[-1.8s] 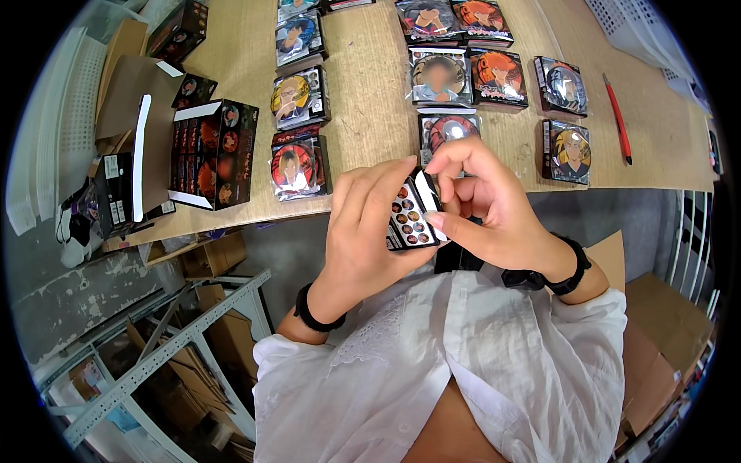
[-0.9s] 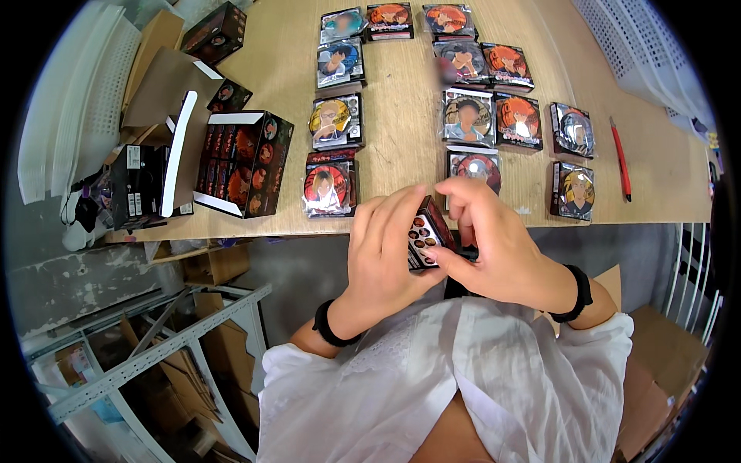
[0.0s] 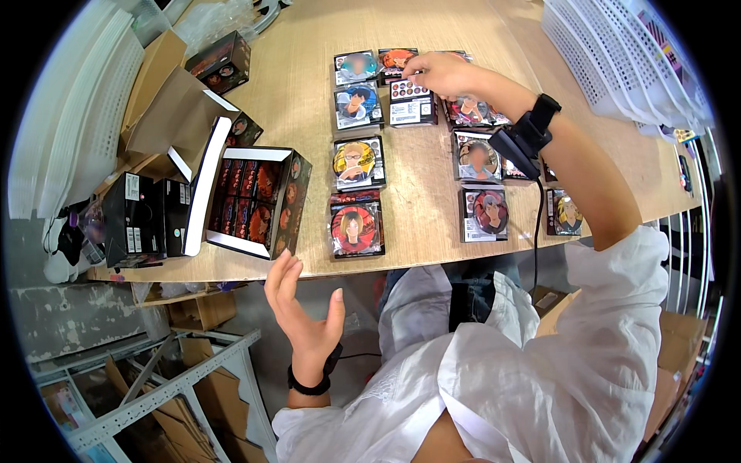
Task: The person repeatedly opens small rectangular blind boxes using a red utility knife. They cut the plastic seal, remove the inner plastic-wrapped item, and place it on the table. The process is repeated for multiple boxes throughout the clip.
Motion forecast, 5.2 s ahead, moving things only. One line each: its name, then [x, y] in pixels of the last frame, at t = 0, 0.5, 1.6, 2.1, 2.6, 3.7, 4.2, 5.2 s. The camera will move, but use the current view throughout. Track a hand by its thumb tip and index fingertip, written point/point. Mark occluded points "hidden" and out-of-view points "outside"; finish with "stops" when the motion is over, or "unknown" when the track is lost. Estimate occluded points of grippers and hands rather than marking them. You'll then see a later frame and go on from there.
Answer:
small black and orange blind box: [411, 102] [427, 98] [407, 104] stops
small black and orange blind box: hidden hidden hidden hidden hidden hidden [295, 260] [425, 259]
red utility knife: [600, 177] [600, 177] [600, 177] [600, 177] [595, 170] [604, 164] [620, 157] [552, 213]
left hand: [330, 291]/[294, 261] [329, 289]/[298, 263] [251, 244]/[239, 230] [246, 223]/[218, 216] [246, 217]/[227, 217] [257, 210]/[235, 212] [260, 260]/[256, 258] [405, 268]/[431, 208]
right hand: [408, 79]/[400, 78] [394, 71]/[423, 74] [576, 191]/[570, 167] [620, 197]/[620, 189] [596, 184]/[603, 183] [611, 184]/[608, 184] [625, 181]/[615, 178] [568, 226]/[564, 220]

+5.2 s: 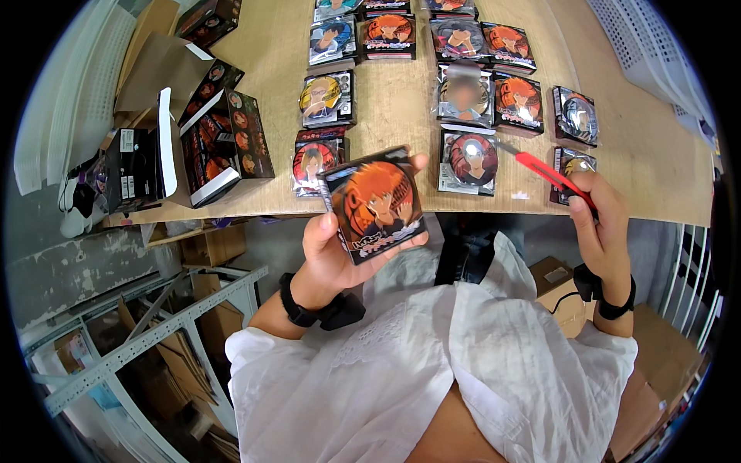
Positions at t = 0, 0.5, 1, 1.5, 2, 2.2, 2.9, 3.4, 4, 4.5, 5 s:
small black and orange blind box: [373, 206] [393, 220] [390, 223] [397, 228] [409, 238] [413, 240] [402, 233] [383, 223] [383, 211] [397, 215] [418, 227]
red utility knife: [548, 174] [504, 227] [489, 241] [487, 238] [484, 239] [482, 238] [512, 218] [633, 154] [646, 155] [648, 161] [648, 161]
left hand: [332, 214]/[397, 149] [399, 262]/[401, 169] [382, 244]/[409, 182] [380, 251]/[414, 192] [393, 257]/[430, 203] [396, 259]/[434, 203] [389, 253]/[425, 195] [397, 283]/[396, 175] [408, 258]/[393, 168] [416, 246]/[403, 168] [426, 239]/[437, 187]
right hand: [571, 196]/[568, 187] [533, 240]/[517, 215] [526, 244]/[501, 229] [523, 239]/[503, 227] [511, 241]/[497, 231] [504, 239]/[497, 231] [550, 228]/[534, 204] [635, 168]/[639, 159] [647, 166]/[650, 161] [633, 176]/[637, 162] [450, 230]/[433, 158]

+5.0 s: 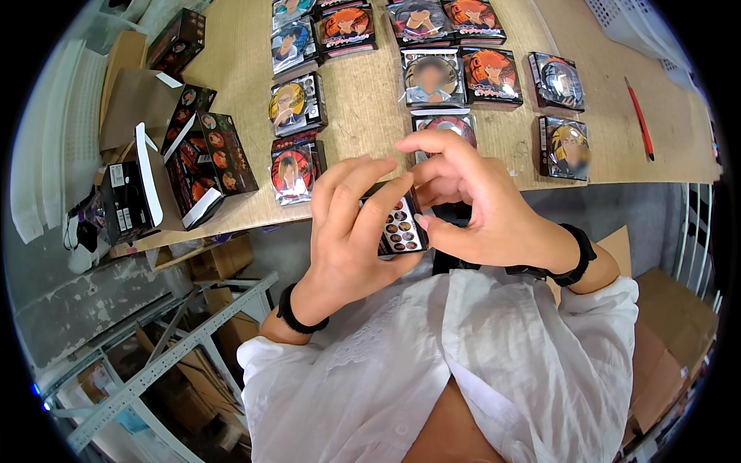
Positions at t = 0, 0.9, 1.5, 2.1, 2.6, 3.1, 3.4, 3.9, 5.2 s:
small black and orange blind box: [396, 221] [407, 225] [384, 224] [393, 225] [404, 232] [414, 230] [412, 229] [405, 239] [412, 253]
plastic-wrapped red character badge: hidden hidden hidden hidden hidden hidden hidden [444, 230] [410, 240]
left hand: [411, 231]/[407, 178] [411, 234]/[419, 185] [411, 251]/[384, 174] [408, 238]/[403, 188] [424, 243]/[416, 197] [426, 242]/[425, 196] [430, 243]/[424, 188] [425, 264]/[423, 190] [397, 283]/[434, 224]
right hand: [430, 220]/[400, 148] [438, 212]/[412, 152] [419, 251]/[422, 230] [421, 228]/[424, 220] [428, 232]/[436, 229] [432, 225]/[438, 221] [438, 227]/[448, 226] [460, 228]/[473, 228] [429, 209]/[428, 205]

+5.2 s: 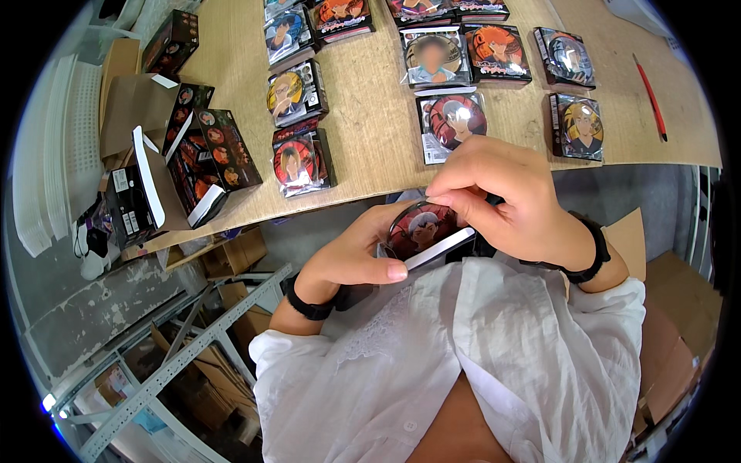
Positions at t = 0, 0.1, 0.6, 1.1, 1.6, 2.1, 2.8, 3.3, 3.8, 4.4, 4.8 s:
small black and orange blind box: [423, 241] [425, 244] [430, 250] [435, 257] [438, 266] [433, 274] [416, 258] [440, 261] [446, 283] [454, 278] [450, 267]
plastic-wrapped red character badge: [419, 228] [421, 231] [423, 236] [427, 244] [433, 254] [422, 268] [424, 262] hidden hidden hidden hidden
left hand: [406, 274]/[445, 210] [416, 284]/[447, 213] [425, 301]/[452, 218] [427, 305]/[452, 229] [427, 313]/[453, 241] [402, 310]/[449, 245] [431, 314]/[451, 222] [453, 304]/[462, 222] [457, 332]/[466, 237] [461, 330]/[481, 238] [454, 322]/[477, 230]
right hand: [438, 194]/[437, 190] [437, 194]/[436, 191] [434, 198]/[432, 195] [437, 201]/[433, 201] [444, 213]/[438, 213] [454, 256]/[438, 248] [459, 284]/[444, 262] [475, 267]/[473, 259] [483, 292]/[478, 291] [486, 285]/[487, 271] [486, 267]/[485, 255]

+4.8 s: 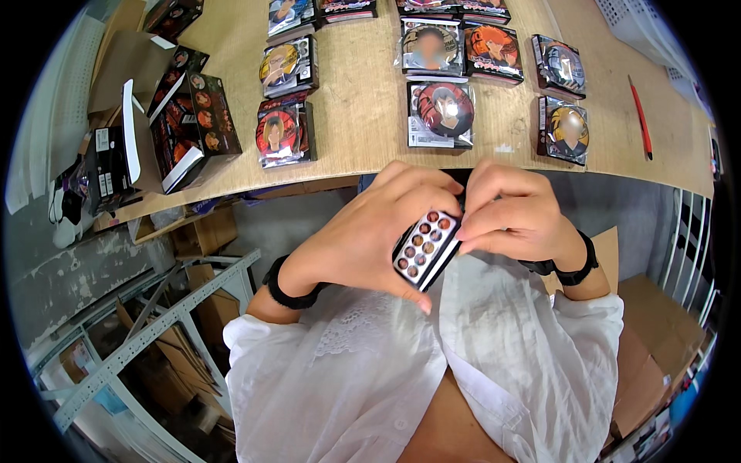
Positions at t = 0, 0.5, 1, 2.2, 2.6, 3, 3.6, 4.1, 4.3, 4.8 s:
small black and orange blind box: [426, 249] [424, 245] [444, 226] [503, 120] stops
small black and orange blind box: hidden hidden hidden hidden hidden hidden [314, 158] [428, 215] [434, 211] [398, 191]
left hand: [426, 310]/[457, 214] [423, 294]/[459, 219] [441, 213]/[470, 185] [205, 159]/[199, 141] [196, 120]/[187, 106] [195, 113]/[179, 107] [286, 173]/[225, 113] [417, 254]/[432, 159] [424, 265]/[454, 175] [379, 254]/[418, 163]
right hand: [463, 253]/[464, 240] [454, 256]/[453, 239] [453, 244]/[442, 207] [533, 103]/[535, 87] [566, 151]/[568, 140] [564, 160]/[565, 151] [497, 179]/[494, 145] [449, 221]/[433, 178] [481, 211]/[481, 172] [638, 130]/[648, 125]

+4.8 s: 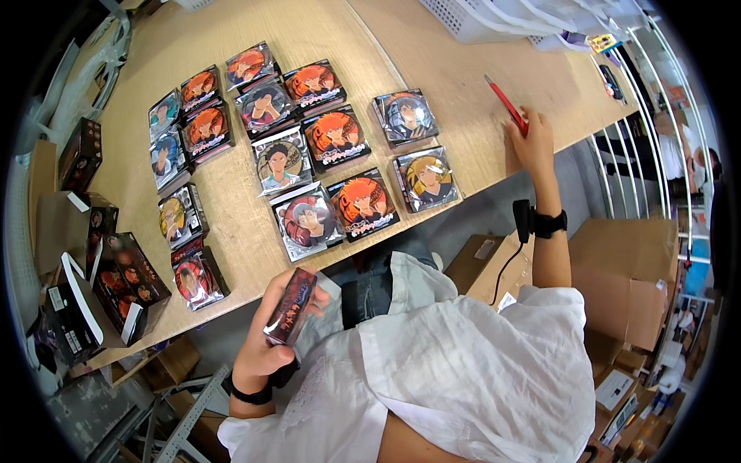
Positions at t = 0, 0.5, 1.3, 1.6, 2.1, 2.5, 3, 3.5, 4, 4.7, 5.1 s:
small black and orange blind box: [292, 307] [290, 306] [279, 301] [278, 299] [281, 295] [281, 294] [272, 287] [275, 297] [305, 305] [327, 300] [331, 299]
red utility knife: [507, 105] [511, 94] [351, 278] [349, 279] [349, 280] [347, 280] [348, 281] [502, 110] [460, 139] stops
left hand: [291, 364]/[305, 271] [307, 333]/[282, 258] [319, 327]/[257, 261] [320, 323]/[258, 258] [323, 323]/[259, 255] [324, 324]/[256, 254] [317, 320]/[244, 253] [291, 337]/[267, 255] [327, 326]/[287, 265] [324, 317]/[317, 272] [329, 311]/[321, 270]
right hand: [511, 120]/[520, 108] [518, 119]/[511, 106] [425, 277]/[359, 271] [424, 280]/[360, 275] [418, 285]/[359, 276] [415, 285]/[360, 274] [421, 276]/[370, 265] [516, 126]/[514, 111] [445, 215]/[436, 186] [353, 302]/[312, 257] [355, 293]/[312, 255]

